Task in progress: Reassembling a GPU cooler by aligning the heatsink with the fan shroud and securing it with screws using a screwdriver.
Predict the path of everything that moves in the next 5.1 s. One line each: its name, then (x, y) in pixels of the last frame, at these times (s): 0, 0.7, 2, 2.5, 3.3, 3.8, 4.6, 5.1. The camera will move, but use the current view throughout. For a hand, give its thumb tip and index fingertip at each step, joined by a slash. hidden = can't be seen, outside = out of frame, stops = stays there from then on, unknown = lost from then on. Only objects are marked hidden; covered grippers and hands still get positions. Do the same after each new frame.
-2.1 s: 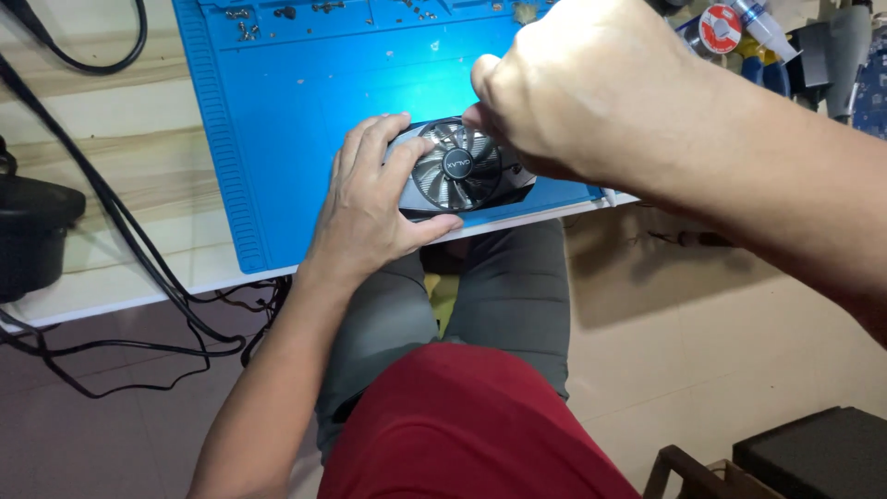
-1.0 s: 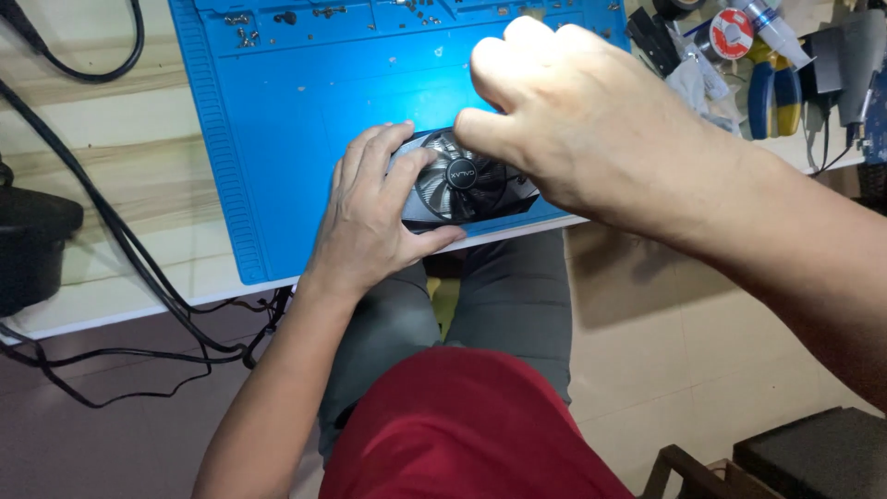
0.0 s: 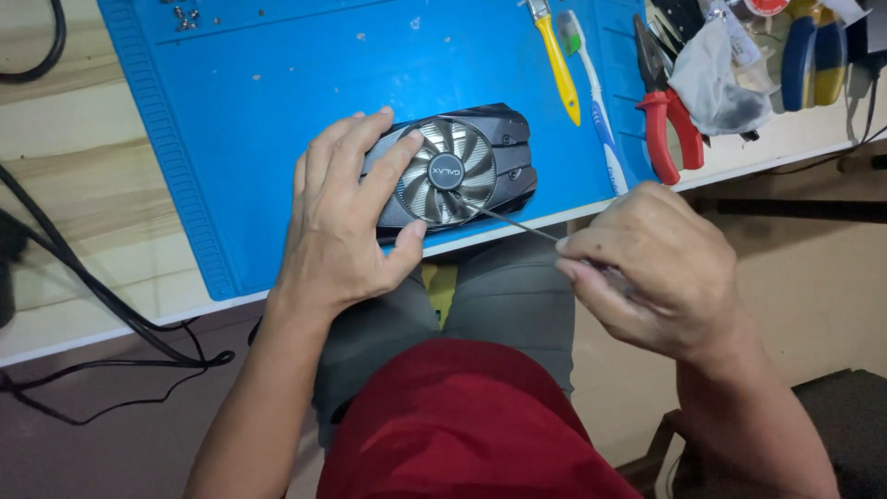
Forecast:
red-handled screwdriver: (554, 240) (537, 248) (610, 267) (524, 299) (521, 300) (520, 301) (597, 326) (578, 314)
left hand: (420, 224)/(417, 139) (417, 229)/(421, 133) (418, 231)/(411, 137) (158, 48)/(166, 52) (177, 40)/(156, 45) (130, 62)/(134, 58) (391, 266)/(390, 246) (422, 284)/(408, 233)
right hand: (560, 255)/(566, 255) (546, 256)/(549, 260) (617, 267)/(624, 263) (541, 294)/(541, 299) (530, 294)/(528, 298) (524, 300)/(527, 299) (647, 348)/(666, 319) (630, 342)/(653, 305)

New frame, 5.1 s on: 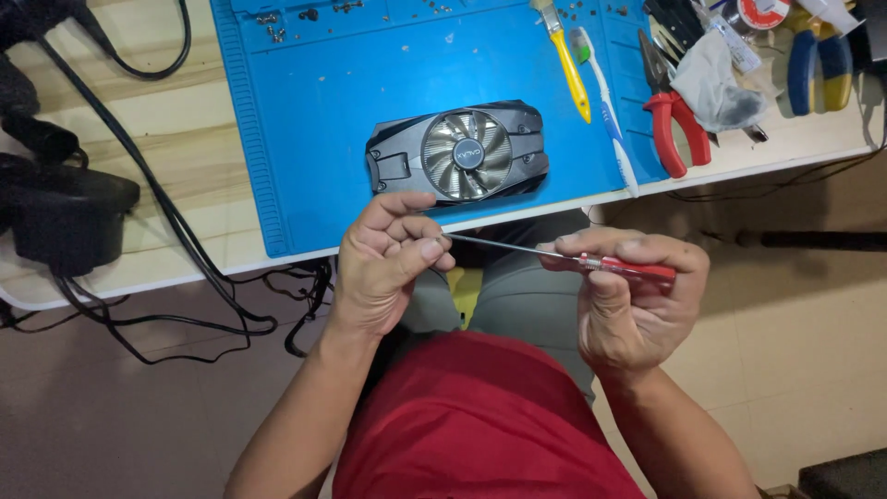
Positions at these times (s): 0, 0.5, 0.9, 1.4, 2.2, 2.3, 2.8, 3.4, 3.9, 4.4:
red-handled screwdriver: (565, 256) (567, 259) (572, 254) (575, 186) (553, 150) (553, 148) (577, 168) (533, 185) (524, 182) (522, 182)
small screw: (445, 236) (444, 242) (456, 251) (461, 188) (459, 163) (462, 161) (470, 175) hidden hidden hidden
left hand: (439, 244)/(430, 204) (442, 248)/(431, 208) (452, 257)/(445, 229) (460, 190)/(456, 177) (473, 161)/(461, 112) (459, 165)/(448, 103) (460, 176)/(451, 146) (452, 177)/(454, 145) stops
right hand: (608, 275)/(632, 251) (613, 275)/(632, 249) (624, 259)/(639, 235) (624, 183)/(646, 157) (598, 138)/(619, 107) (599, 133)/(618, 106) (605, 163)/(659, 109) (538, 204)/(579, 146) (529, 200)/(565, 144) (528, 202)/(562, 144)

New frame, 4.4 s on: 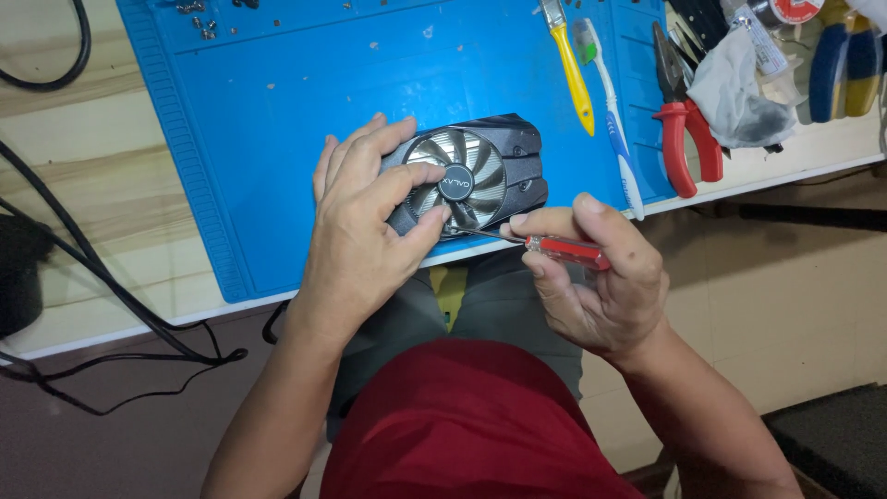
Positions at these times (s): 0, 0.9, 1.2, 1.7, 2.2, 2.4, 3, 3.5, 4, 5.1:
GPU cooler with gray fan shroud: (448, 182) (450, 179) (444, 180) (414, 171) (417, 177) (435, 185) (440, 184) stops
red-handled screwdriver: (531, 243) (477, 239) hidden hidden hidden hidden hidden hidden (475, 184) (485, 165)
left hand: (443, 210)/(441, 179) (443, 214)/(441, 186) (431, 236)/(442, 210) (446, 240)/(438, 243) (454, 241)/(441, 239) (454, 260)/(436, 216) (438, 262)/(380, 148) (434, 258)/(388, 162) (434, 255)/(408, 168) (433, 255)/(409, 167)
right hand: (536, 259)/(584, 208) (481, 256)/(479, 226) (431, 255)/(484, 257) (418, 272)/(459, 248) (444, 255)/(473, 246) (445, 248)/(484, 234) (477, 268)/(499, 247) (470, 270)/(483, 265) (483, 195)/(488, 165) (493, 173)/(498, 148)

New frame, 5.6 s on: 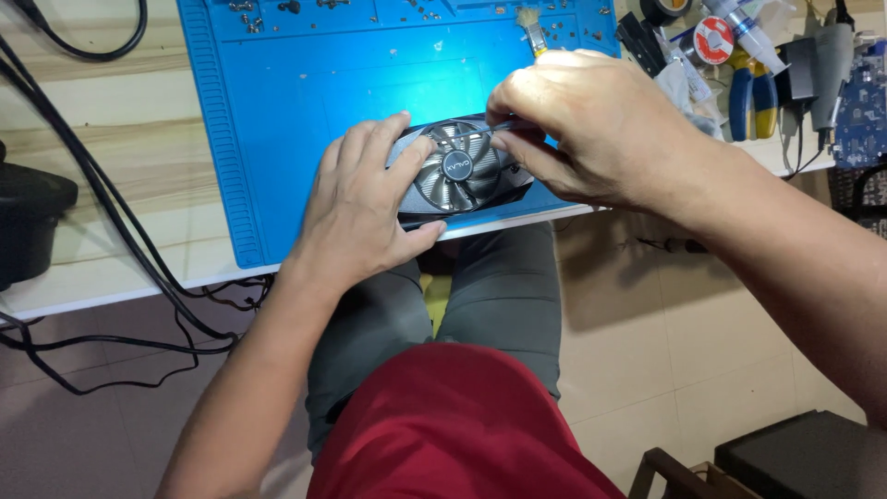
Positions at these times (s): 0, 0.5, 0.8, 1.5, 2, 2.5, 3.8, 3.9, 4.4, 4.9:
red-handled screwdriver: (495, 128) (498, 131) (500, 132) hidden hidden (521, 119) (522, 109) stops
right hand: (502, 136)/(505, 121) (507, 140)/(509, 123) (508, 141)/(509, 125) (487, 163)/(510, 155) (500, 161)/(512, 144) (525, 124)/(534, 118) (526, 115)/(534, 110) (528, 114)/(535, 109) (529, 117)/(536, 111) (534, 108)/(534, 105)

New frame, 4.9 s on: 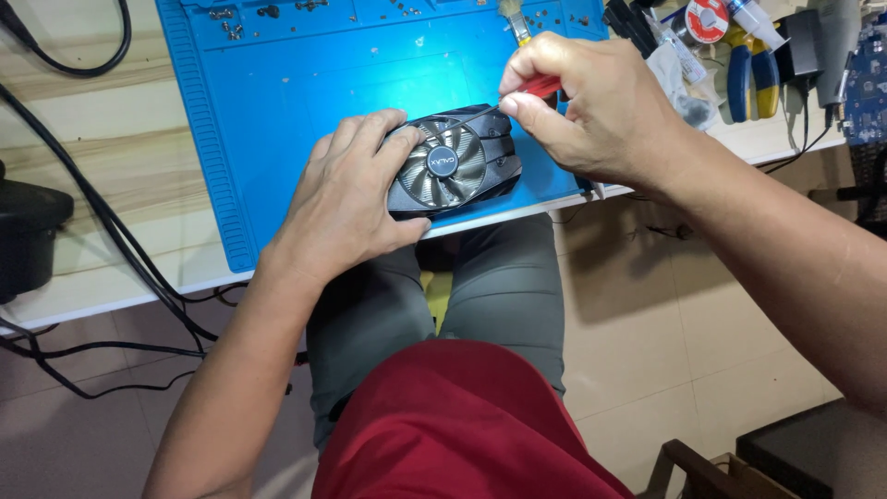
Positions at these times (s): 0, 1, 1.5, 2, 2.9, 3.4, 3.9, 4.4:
red-handled screwdriver: (504, 101) (484, 111) (465, 117) hidden hidden hidden hidden hidden
left hand: (424, 227)/(419, 133) (423, 230)/(413, 135) (424, 231)/(413, 139) (433, 141)/(429, 124) (428, 122)/(397, 142) (431, 123)/(415, 125) (434, 119)/(421, 124) (427, 126)/(424, 127)
right hand: (511, 99)/(511, 96) (492, 114)/(498, 102) (473, 116)/(486, 107) (452, 89)/(469, 100) (441, 93)/(459, 93) (462, 80)/(476, 57) (492, 53)/(483, 53) (464, 99)/(485, 77)

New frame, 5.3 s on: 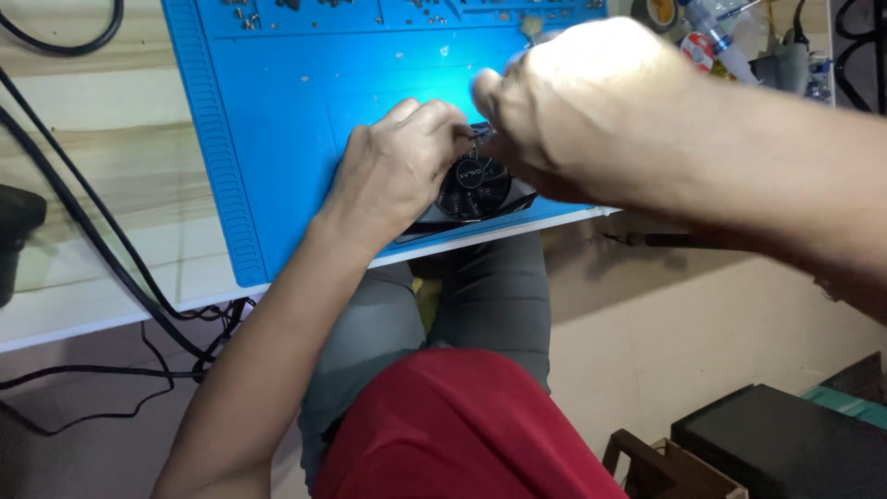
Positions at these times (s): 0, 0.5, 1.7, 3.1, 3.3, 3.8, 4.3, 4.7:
GPU cooler with gray fan shroud: (464, 177) (468, 179) (472, 182) (471, 180) (474, 186) (474, 189) (403, 127) (387, 148)
red-handled screwdriver: hidden hidden (638, 206) (526, 295) (525, 295) (528, 296) (522, 299) (519, 302)
left hand: (471, 139)/(454, 138) (475, 142)/(455, 145) (463, 218)/(441, 142) (460, 229)/(442, 134) (465, 228)/(449, 149) (469, 236)/(456, 152) (403, 216)/(411, 128) (334, 183)/(404, 139)
right hand: (489, 124)/(523, 107) (485, 129)/(528, 123) (612, 218)/(617, 210) (528, 258)/(523, 280) (528, 258)/(523, 281) (528, 259)/(525, 281) (527, 257)/(520, 275) (521, 261)/(519, 278)

